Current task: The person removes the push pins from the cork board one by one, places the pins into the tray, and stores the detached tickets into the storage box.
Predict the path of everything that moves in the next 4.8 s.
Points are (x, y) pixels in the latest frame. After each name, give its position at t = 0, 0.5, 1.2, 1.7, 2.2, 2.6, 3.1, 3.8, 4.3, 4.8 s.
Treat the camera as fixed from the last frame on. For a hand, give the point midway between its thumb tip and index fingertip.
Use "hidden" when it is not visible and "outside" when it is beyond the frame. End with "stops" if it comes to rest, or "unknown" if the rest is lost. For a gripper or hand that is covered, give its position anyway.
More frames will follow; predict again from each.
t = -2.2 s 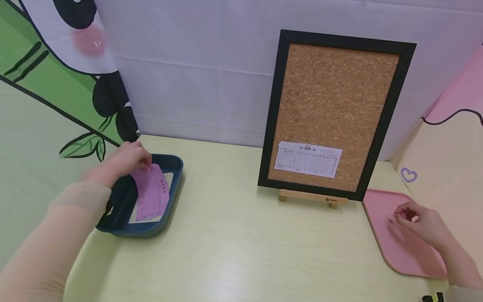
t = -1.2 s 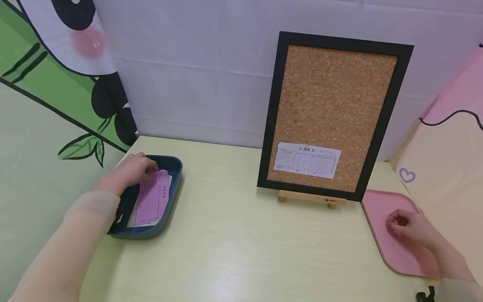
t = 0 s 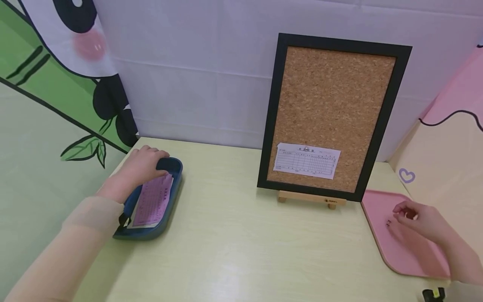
left hand: (162, 165) (169, 157) (185, 154) (201, 153) (217, 151) (231, 154) (246, 156) (263, 156) (269, 154) (273, 152)
right hand: (387, 214) (385, 204) (376, 189) (368, 182) (357, 173) (339, 170) (324, 166) (309, 157) (303, 152) (300, 150)

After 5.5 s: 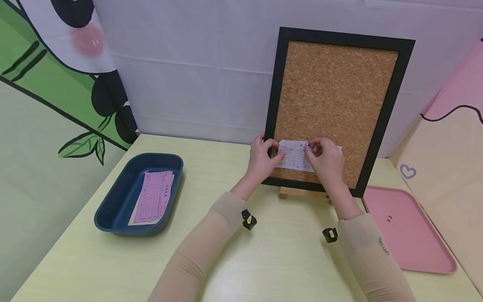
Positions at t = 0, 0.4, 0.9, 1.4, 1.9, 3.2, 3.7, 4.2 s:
white ticket: (304, 158) (304, 158) (304, 158) (304, 157) (304, 158) (297, 157) (292, 156) (284, 153)
small push pin: (308, 144) (307, 144) (307, 144) (307, 145) (308, 144) (316, 148) (324, 152) (339, 156)
left hand: (275, 151) (274, 151) (275, 151) (275, 150) (274, 151) (265, 151) (260, 151) (253, 151)
right hand: (301, 145) (301, 146) (301, 146) (302, 146) (301, 146) (311, 150) (322, 154) (335, 157)

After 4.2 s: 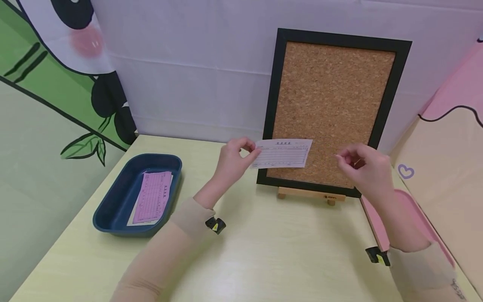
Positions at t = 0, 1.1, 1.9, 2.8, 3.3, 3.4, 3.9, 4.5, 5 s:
white ticket: (282, 154) (268, 155) (236, 157) (198, 158) (173, 159) (169, 160) (154, 168) (139, 177) (138, 187)
small push pin: (337, 156) (366, 163) (386, 170) (404, 187) (403, 196) (403, 196) (399, 202) (395, 207) (394, 207)
left hand: (252, 151) (231, 148) (197, 146) (159, 146) (135, 146) (132, 146) (123, 149) (117, 153) (122, 162)
right hand: (332, 157) (363, 167) (384, 174) (402, 193) (399, 199) (398, 200) (394, 204) (390, 207) (389, 207)

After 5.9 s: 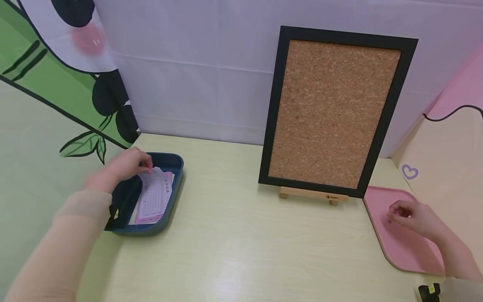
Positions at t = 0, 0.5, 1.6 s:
left hand: (146, 172) (154, 173) (162, 166)

